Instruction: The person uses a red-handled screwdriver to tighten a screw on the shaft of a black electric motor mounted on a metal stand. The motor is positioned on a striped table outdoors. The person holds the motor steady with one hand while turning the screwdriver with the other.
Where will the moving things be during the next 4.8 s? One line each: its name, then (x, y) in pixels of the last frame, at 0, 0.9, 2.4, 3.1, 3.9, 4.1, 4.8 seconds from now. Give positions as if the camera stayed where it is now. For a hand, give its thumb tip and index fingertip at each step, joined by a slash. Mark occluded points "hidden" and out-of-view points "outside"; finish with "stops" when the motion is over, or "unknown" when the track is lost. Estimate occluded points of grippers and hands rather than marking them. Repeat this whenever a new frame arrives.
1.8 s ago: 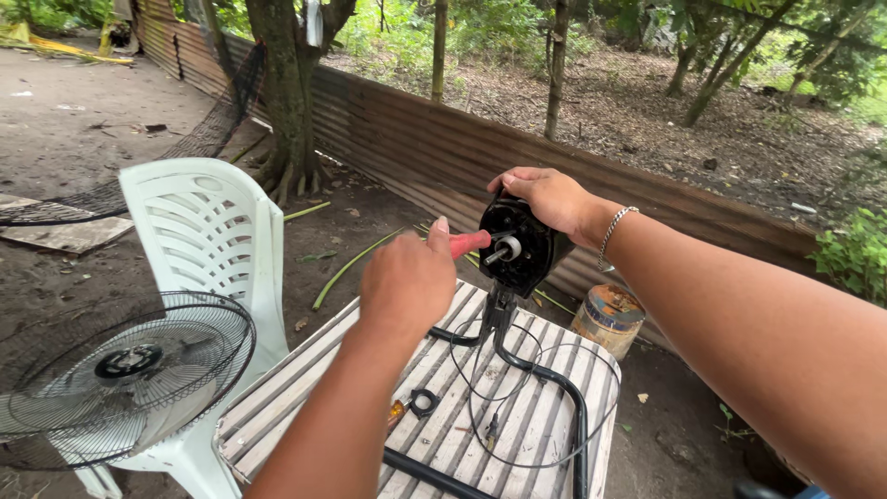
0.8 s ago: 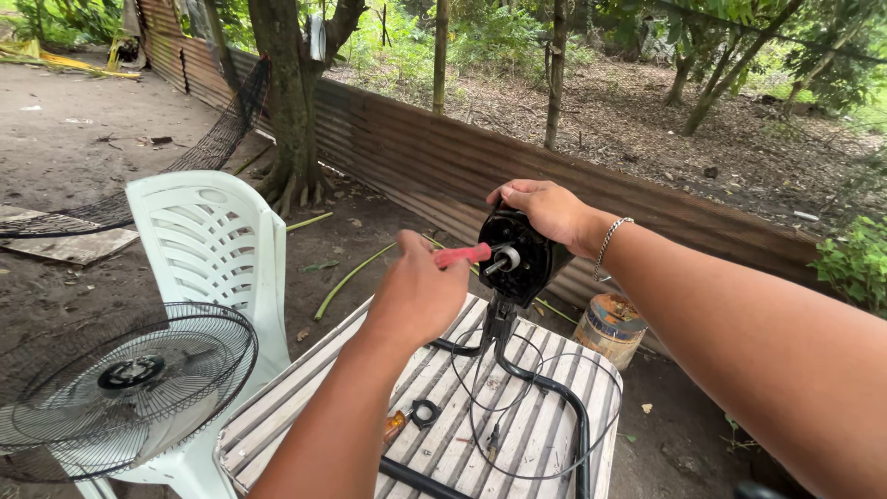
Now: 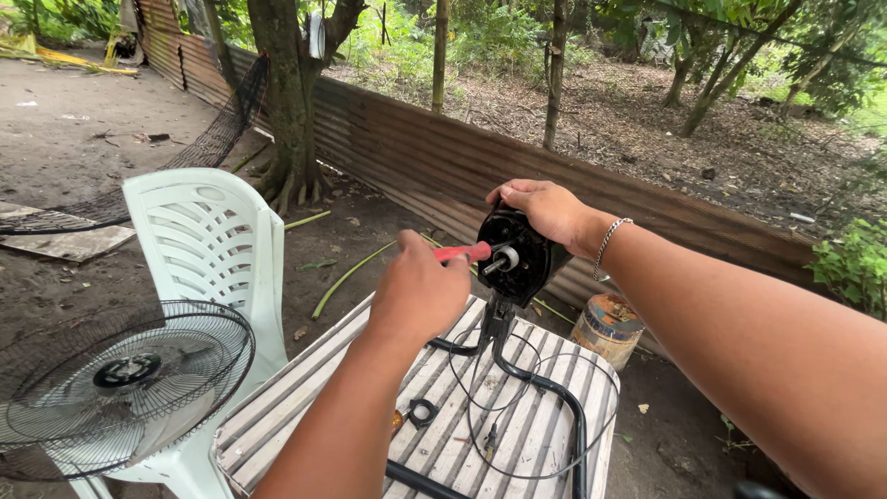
left hand: (458, 252)/(420, 251) (451, 240)/(427, 274) (448, 247)/(422, 278) (455, 247)/(418, 262) (451, 244)/(421, 255) (445, 239)/(432, 268) (455, 244)/(426, 264)
right hand: (503, 191)/(489, 205) (505, 192)/(488, 206) (522, 194)/(508, 207) stops

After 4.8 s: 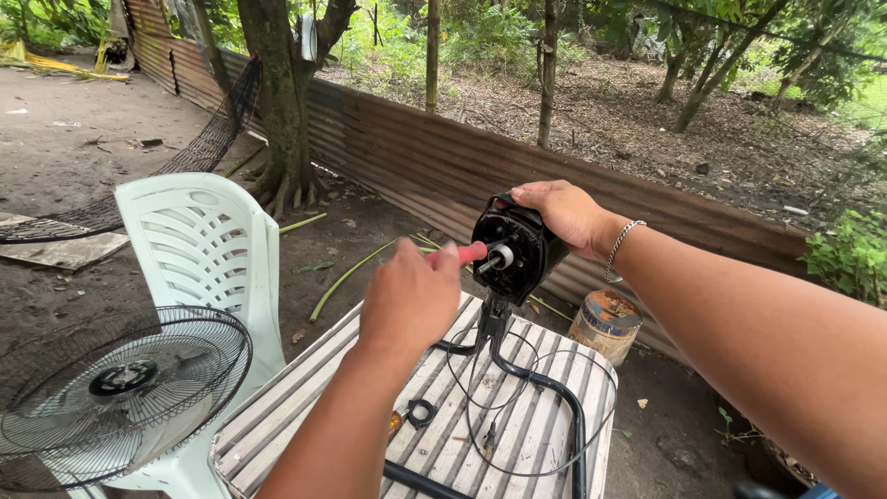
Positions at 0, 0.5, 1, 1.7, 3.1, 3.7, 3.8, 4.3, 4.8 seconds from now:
left hand: (447, 246)/(419, 267) (446, 244)/(423, 284) (455, 244)/(413, 248) (444, 244)/(419, 274) (458, 263)/(423, 256) (429, 245)/(412, 281) (428, 244)/(411, 272) (441, 241)/(421, 267) (446, 251)/(413, 247)

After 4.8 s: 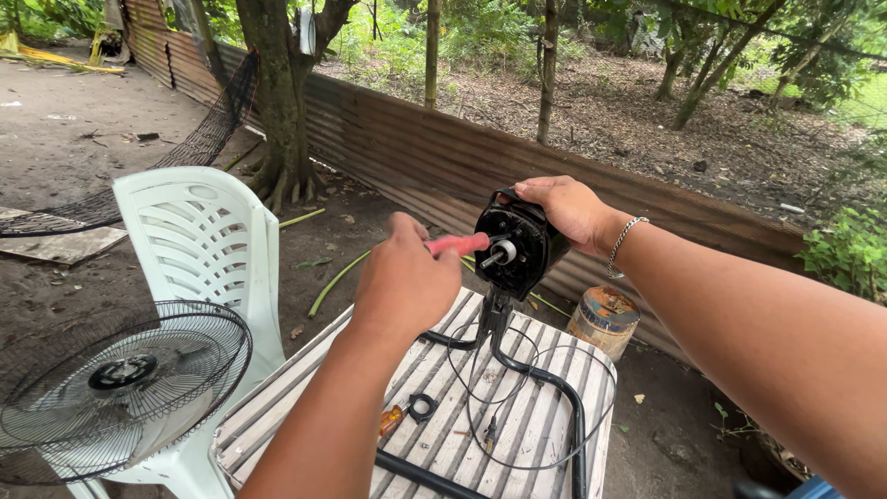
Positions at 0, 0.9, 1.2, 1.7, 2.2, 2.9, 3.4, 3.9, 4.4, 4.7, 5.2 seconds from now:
left hand: (449, 243)/(416, 239) (452, 256)/(433, 233) (449, 230)/(425, 245) (443, 217)/(418, 249) (444, 228)/(412, 248) (450, 237)/(417, 226) (452, 233)/(422, 239) (455, 236)/(409, 248) (446, 232)/(420, 238) (454, 250)/(408, 242) (446, 252)/(414, 248)

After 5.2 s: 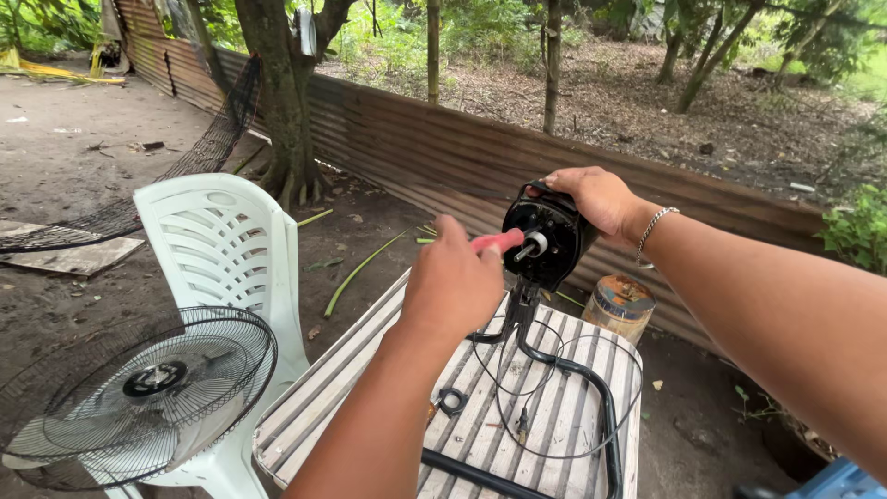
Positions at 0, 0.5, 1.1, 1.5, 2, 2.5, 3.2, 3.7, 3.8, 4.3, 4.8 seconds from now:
left hand: (489, 248)/(454, 246) (490, 233)/(462, 250) (484, 245)/(455, 262) (478, 236)/(468, 277) (480, 235)/(458, 276) (488, 237)/(466, 273) (491, 238)/(464, 269) (483, 241)/(471, 280) (502, 248)/(463, 265) (497, 244)/(461, 257) (488, 235)/(469, 275)

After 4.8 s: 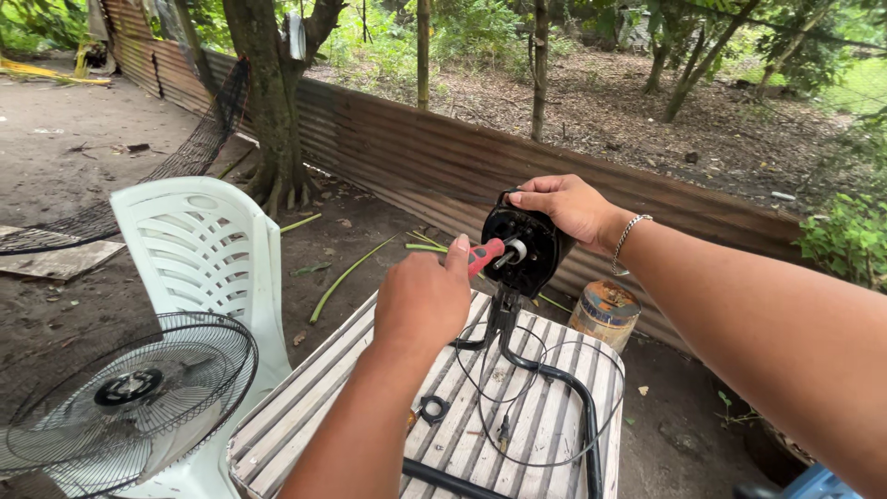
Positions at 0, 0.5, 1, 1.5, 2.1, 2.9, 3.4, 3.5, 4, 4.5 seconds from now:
left hand: (462, 242)/(444, 282) (481, 247)/(436, 268) (477, 256)/(439, 259) (456, 241)/(449, 286) (469, 255)/(439, 276) (465, 243)/(448, 286) (474, 260)/(442, 266) (465, 243)/(445, 283) (489, 267)/(441, 260) (473, 252)/(450, 282)

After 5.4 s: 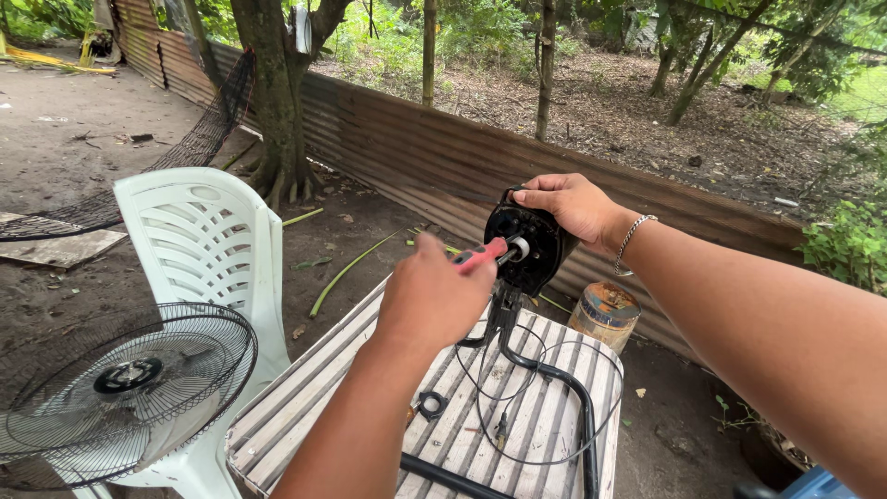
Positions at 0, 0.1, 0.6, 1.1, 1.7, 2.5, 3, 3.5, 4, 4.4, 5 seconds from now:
left hand: (484, 262)/(436, 261) (474, 256)/(442, 264) (479, 247)/(455, 286) (470, 246)/(447, 268) (481, 260)/(448, 252) (465, 233)/(441, 265) (479, 244)/(447, 268) (476, 243)/(452, 277) (473, 238)/(450, 279) (490, 247)/(451, 274) (482, 242)/(455, 268)

